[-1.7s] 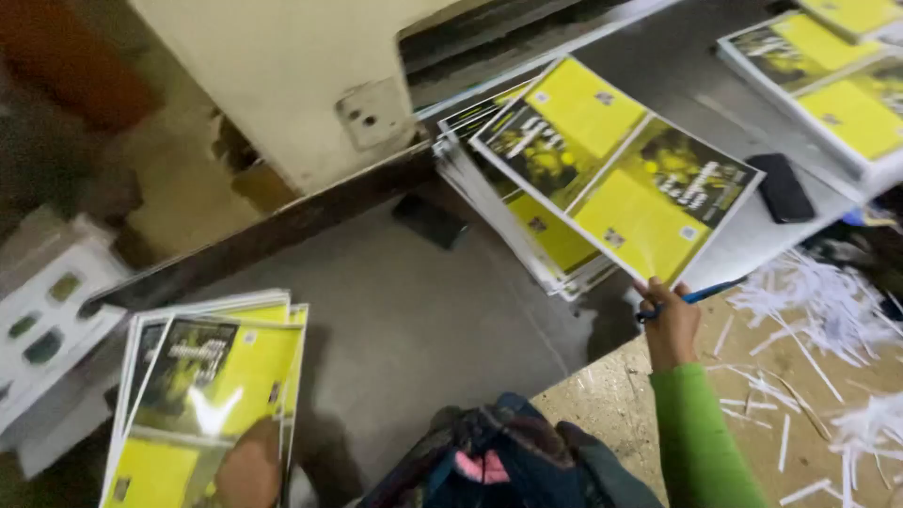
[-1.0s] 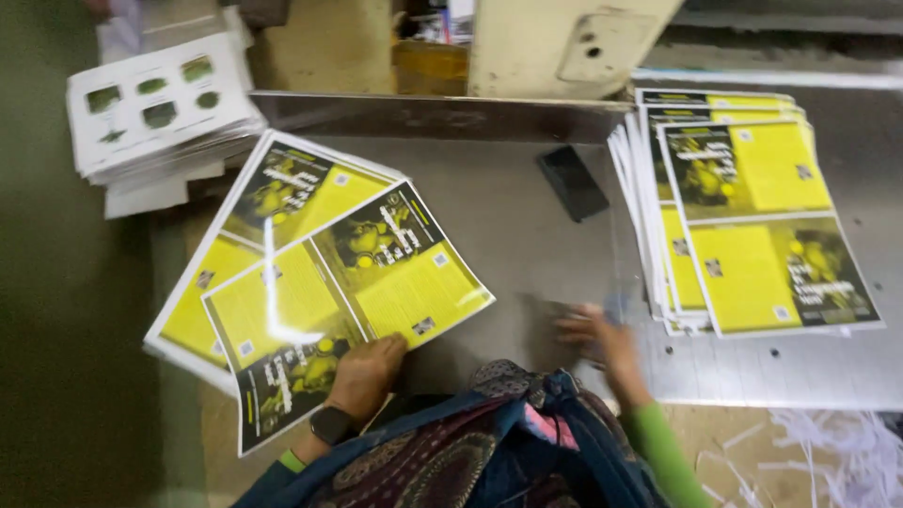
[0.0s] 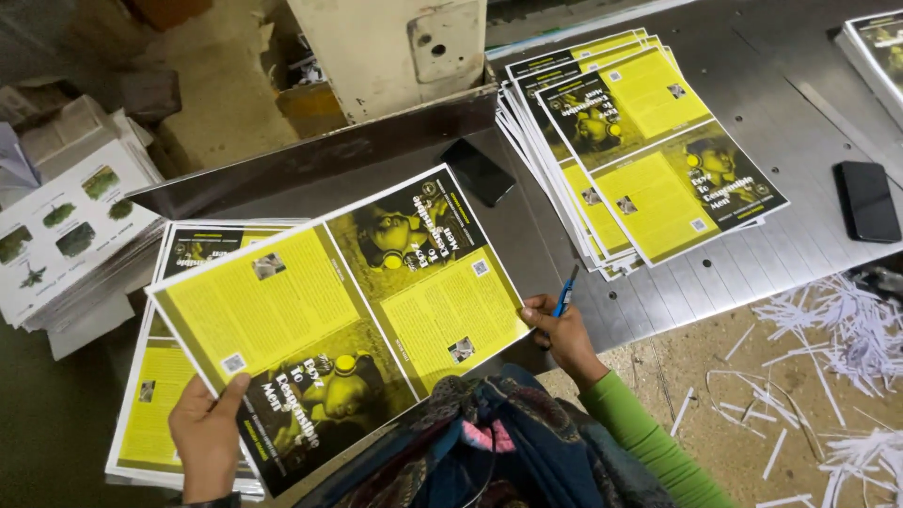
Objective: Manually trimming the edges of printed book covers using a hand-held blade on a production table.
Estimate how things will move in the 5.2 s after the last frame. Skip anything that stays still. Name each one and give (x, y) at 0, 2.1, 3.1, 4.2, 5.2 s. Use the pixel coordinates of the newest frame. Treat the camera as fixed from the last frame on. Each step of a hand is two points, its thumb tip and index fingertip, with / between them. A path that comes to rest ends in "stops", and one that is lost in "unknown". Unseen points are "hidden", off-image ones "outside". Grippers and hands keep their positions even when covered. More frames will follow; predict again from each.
blue utility knife: (564, 295) (547, 248) (512, 293) (457, 263) (485, 304)
yellow and black book cover sheet: (353, 317) (327, 319) (336, 308) stops
right hand: (523, 314)/(527, 311) (569, 214)/(495, 227) (514, 308)/(511, 296) (464, 274)/(456, 259) (492, 316)/(482, 297)

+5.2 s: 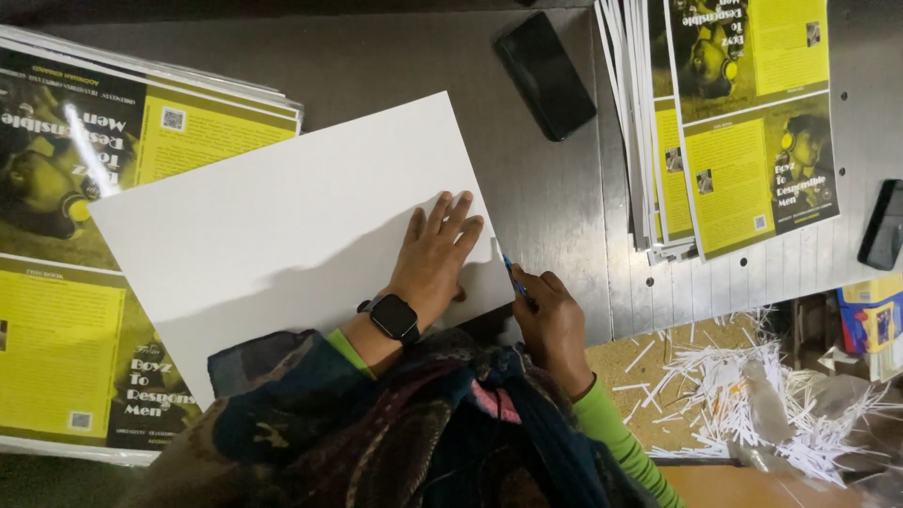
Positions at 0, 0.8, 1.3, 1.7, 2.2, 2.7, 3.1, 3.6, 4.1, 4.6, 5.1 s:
blue utility knife: (515, 278) (521, 308) (525, 328) (558, 323) (555, 233) (567, 290) (645, 346) (712, 367) (722, 372) (726, 364) (713, 317)
yellow and black book cover sheet: (308, 247) (307, 243) (307, 244) (322, 239) (380, 285) (361, 285) (371, 255) (373, 218) (371, 102) (279, 127) (310, 223)
left hand: (452, 282)/(476, 226) (492, 292)/(479, 226) (498, 291)/(477, 228) (395, 204)/(367, 129) (413, 182)/(401, 174) (367, 160)/(356, 158) (308, 123)/(301, 127) (203, 69)/(200, 79) (146, 105)/(153, 135) (98, 168)/(109, 159) (230, 348)/(241, 352)
right hand: (521, 295)/(513, 268) (527, 336)/(522, 314) (525, 368)/(526, 335) (558, 347)/(561, 332) (518, 237)/(527, 224) (528, 303)/(533, 293) (607, 355)/(608, 344) (670, 375)/(695, 364) (688, 375)/(698, 362) (682, 355)/(691, 353) (691, 333)/(690, 322)

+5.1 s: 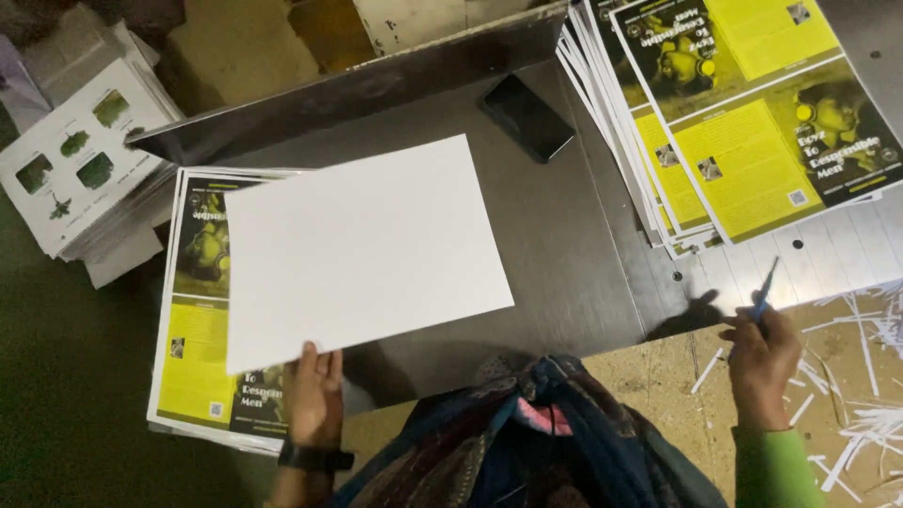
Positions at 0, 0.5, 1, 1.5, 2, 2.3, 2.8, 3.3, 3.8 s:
blue utility knife: (762, 298) (563, 226) (482, 154) (475, 149) (477, 152) (480, 160) (493, 193) (505, 219) (520, 249)
left hand: (307, 344)/(315, 349) (423, 270)/(427, 256) (453, 197)/(454, 139) (457, 196)/(457, 141) (456, 192)/(457, 140) (457, 194)/(457, 140) (465, 203)/(456, 143) (482, 211)/(456, 140) (489, 215)/(454, 137)
right hand: (739, 318)/(738, 308) (568, 250)/(569, 227) (487, 171)/(483, 149) (479, 161)/(473, 141) (480, 167)/(474, 150) (487, 178)/(480, 161) (500, 207)/(492, 189) (515, 235)/(505, 218) (527, 266)/(518, 247)

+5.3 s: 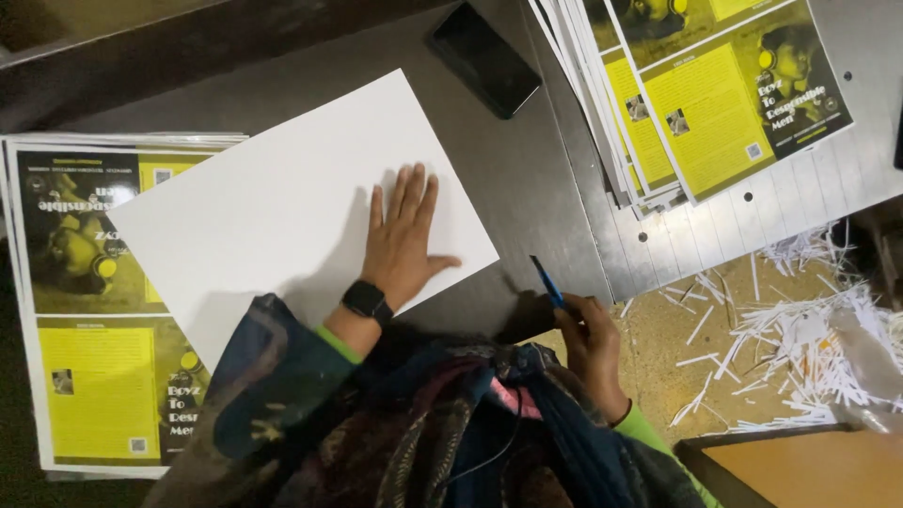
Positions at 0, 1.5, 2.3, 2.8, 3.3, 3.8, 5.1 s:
blue utility knife: (550, 288) (571, 341) (774, 310) (768, 283) (426, 374) (492, 217) (387, 84)
yellow and black book cover sheet: (308, 233) (350, 421) (395, 441) (165, 216) (151, 263) (229, 233) (331, 222)
left hand: (460, 260)/(432, 176) (423, 418)/(430, 399) outside outside outside (343, 262)/(315, 204) (362, 191)/(362, 97)
right hand: (557, 311)/(559, 294) (525, 358)/(522, 348) (746, 315)/(741, 304) (741, 288)/(744, 282) (425, 395)/(427, 348) (454, 253)/(470, 227) (391, 99)/(383, 73)

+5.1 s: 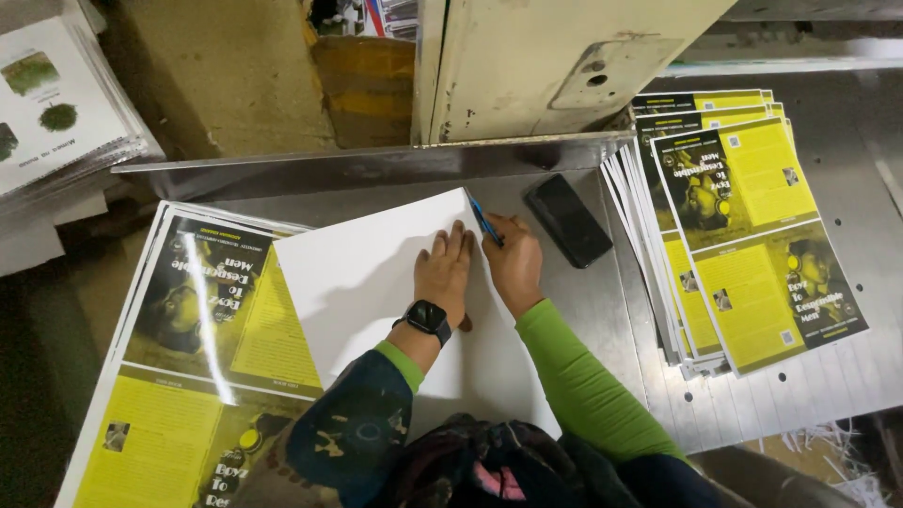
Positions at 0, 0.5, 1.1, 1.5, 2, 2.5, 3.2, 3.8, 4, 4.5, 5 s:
blue utility knife: (485, 224) (484, 222) (491, 241) (502, 266) (518, 306) (538, 349) (566, 424) (577, 457) (580, 468) (611, 464) (552, 424)
yellow and black book cover sheet: (416, 332) (416, 332) (418, 330) (415, 331) (413, 333) (407, 331) (403, 330) (405, 327) (399, 326) (404, 339) (395, 366)
left hand: (448, 309)/(468, 233) (450, 305)/(470, 233) (465, 331)/(470, 236) (464, 330)/(469, 237) (467, 331)/(469, 237) (480, 331)/(471, 237) (479, 330)/(469, 232) (477, 325)/(468, 231) (476, 326)/(466, 231) (480, 415)/(496, 348) outside/(482, 441)
right hand: (486, 237)/(484, 215) (488, 236)/(483, 216) (494, 256)/(489, 238) (506, 283)/(501, 264) (524, 321)/(516, 300) (542, 363)/(535, 343) (570, 440)/(564, 411) (592, 494)/(583, 464) outside/(587, 476) (613, 487)/(613, 471) (539, 458)/(544, 439)

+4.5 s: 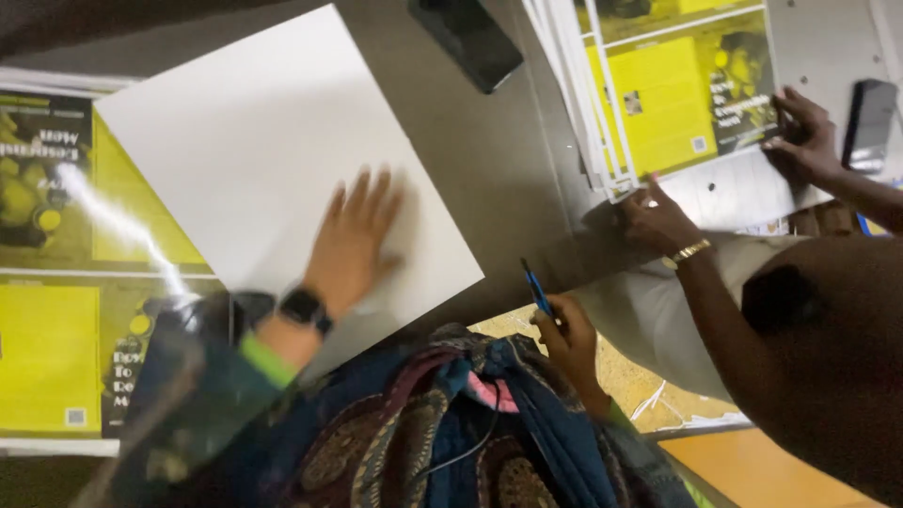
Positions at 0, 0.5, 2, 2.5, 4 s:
blue utility knife: (538, 291) (478, 264) (470, 99) (522, 138) (559, 227)
yellow and black book cover sheet: (289, 190) (294, 225) (183, 424) (67, 401) (202, 281)
left hand: (396, 263)/(399, 188) (422, 354)/(406, 289) outside outside outside
right hand: (539, 310)/(540, 297) (466, 296)/(473, 280) (448, 133)/(450, 123) (446, 187)/(464, 142) (534, 250)/(530, 235)

